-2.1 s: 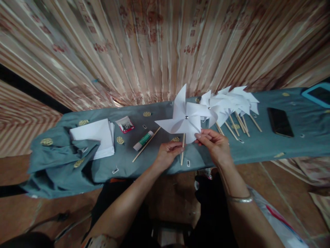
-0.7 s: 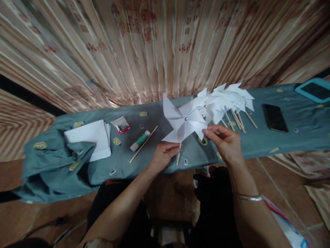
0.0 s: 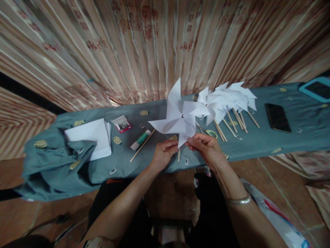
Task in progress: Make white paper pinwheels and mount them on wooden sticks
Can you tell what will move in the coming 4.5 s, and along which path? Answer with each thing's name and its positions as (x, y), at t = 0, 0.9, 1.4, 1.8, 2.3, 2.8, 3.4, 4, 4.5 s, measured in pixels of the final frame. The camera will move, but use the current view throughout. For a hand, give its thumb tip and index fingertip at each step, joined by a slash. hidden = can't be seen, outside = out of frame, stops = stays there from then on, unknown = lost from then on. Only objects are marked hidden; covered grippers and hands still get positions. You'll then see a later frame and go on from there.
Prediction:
white paper pinwheel on a wooden stick: (183, 117) (189, 121) (185, 118) (184, 118) (183, 116) (170, 109) (197, 109) (193, 110) (193, 110)
left hand: (182, 147)/(183, 144) (186, 151)/(184, 148) (182, 147)/(182, 144) (183, 147)/(182, 145) (183, 146)/(183, 142) (183, 139)/(180, 136) (177, 148)/(174, 142) (178, 166)/(175, 160) (178, 188)/(180, 183)
right hand: (186, 139)/(188, 145) (206, 128)/(208, 124) (197, 134)/(198, 135) (187, 139)/(188, 144) (184, 137)/(187, 142) (175, 150)/(177, 151) (200, 133)/(200, 136) (206, 135)/(206, 134) unknown

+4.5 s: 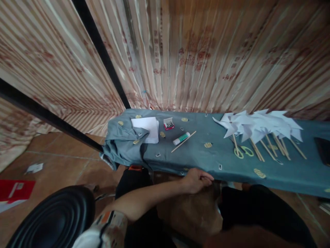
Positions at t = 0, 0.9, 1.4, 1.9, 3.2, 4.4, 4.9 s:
square sheet of white paper: hidden (146, 128) (146, 128) (156, 124) (205, 141) (204, 138) (204, 137)
left hand: (211, 182)/(212, 180) (201, 192)/(206, 189) (201, 188)/(206, 187) (199, 177)/(204, 175) (192, 154)/(198, 145) (206, 160)/(207, 146) (207, 160)/(207, 147)

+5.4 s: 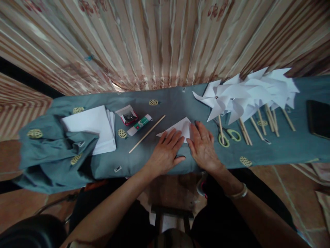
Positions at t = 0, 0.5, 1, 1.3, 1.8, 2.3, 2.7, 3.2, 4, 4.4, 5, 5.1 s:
square sheet of white paper: (180, 130) (186, 134) (185, 133) (187, 130) (186, 131) (185, 142) (186, 151) (189, 145) (185, 142) stops
left hand: (185, 159)/(183, 139) (169, 156)/(165, 137) (168, 155)/(165, 136) (169, 154)/(167, 134) (181, 153)/(194, 146) (176, 156)/(179, 154) (172, 164)/(179, 161) (180, 161)/(188, 150) (188, 174)/(190, 152) stops
right hand: (189, 139)/(191, 125) (210, 145)/(210, 129) (206, 144)/(206, 136) (209, 141)/(210, 142) (193, 155)/(193, 156) (202, 149)/(192, 143) (198, 166)/(188, 160) (198, 151)/(197, 142) (199, 144)/(199, 138) (198, 145)/(200, 138) (191, 151)/(196, 136) (191, 152)/(195, 136)

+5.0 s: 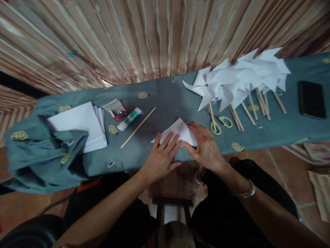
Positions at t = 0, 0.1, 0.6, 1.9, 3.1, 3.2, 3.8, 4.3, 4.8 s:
square sheet of white paper: (176, 134) (177, 134) (180, 135) (176, 135) (165, 131) (167, 131) (170, 142) (170, 138) (157, 121)
scissors with light green handles: (219, 123) (219, 123) (219, 123) (219, 123) (219, 123) (219, 123) (219, 123) (221, 128) (240, 156)
left hand: (182, 164)/(182, 143) (182, 164)/(182, 142) (160, 163)/(159, 144) (160, 161)/(158, 144) (152, 130)/(157, 127) (155, 134)/(158, 128) (160, 133)/(160, 134) (157, 129)/(159, 130) (140, 118)/(140, 117)
right hand: (182, 142)/(187, 127) (182, 143)/(187, 126) (197, 145)/(198, 129) (186, 131)/(185, 123) (176, 131)/(173, 129) (178, 128)/(175, 128) (221, 125)/(221, 121) (222, 131)/(223, 127) (237, 155)/(229, 138)

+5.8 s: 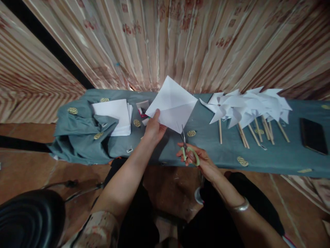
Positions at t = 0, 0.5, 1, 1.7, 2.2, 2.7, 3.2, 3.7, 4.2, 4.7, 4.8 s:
square sheet of white paper: (172, 106) (177, 108) (176, 108) (176, 109) (179, 111) (181, 113) (180, 113) (183, 115) stops
left hand: (159, 110)/(160, 107) (163, 111)/(165, 109) (163, 112)/(166, 109) (163, 111)/(164, 110) (166, 113)/(168, 111) (167, 115)/(169, 113) (167, 115)/(169, 113) (170, 117)/(172, 115) stops
right hand: (186, 152)/(178, 145) (187, 150)/(178, 145) (186, 151)/(179, 144) (184, 152)/(179, 145) (186, 149)/(180, 145) (186, 149)/(182, 144) (185, 149)/(181, 145) (187, 147)/(183, 148) (187, 147)/(186, 151) stops

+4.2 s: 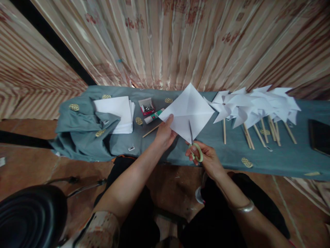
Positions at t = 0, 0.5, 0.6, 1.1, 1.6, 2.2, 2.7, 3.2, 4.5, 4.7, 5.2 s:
square sheet of white paper: (188, 114) (188, 115) (188, 115) (188, 115) (188, 115) (179, 115) (194, 142) (199, 123) (183, 108) stops
scissors with light green handles: (194, 145) (194, 145) (194, 145) (194, 145) (194, 145) (223, 154) (222, 144) (220, 135) (194, 151) stops
left hand: (173, 115)/(175, 113) (174, 116)/(177, 114) (174, 116)/(176, 115) (174, 116)/(177, 115) (174, 116)/(176, 115) (164, 114)/(166, 113) (185, 130)/(184, 132) (205, 145)/(201, 134) (187, 122)/(179, 118) stops
right hand: (190, 146)/(188, 151) (191, 146)/(189, 153) (190, 146)/(189, 152) (190, 145)/(189, 153) (188, 146)/(188, 152) (223, 157)/(209, 149) (210, 151)/(210, 140) (207, 135)/(215, 130) (187, 156)/(182, 153) stops

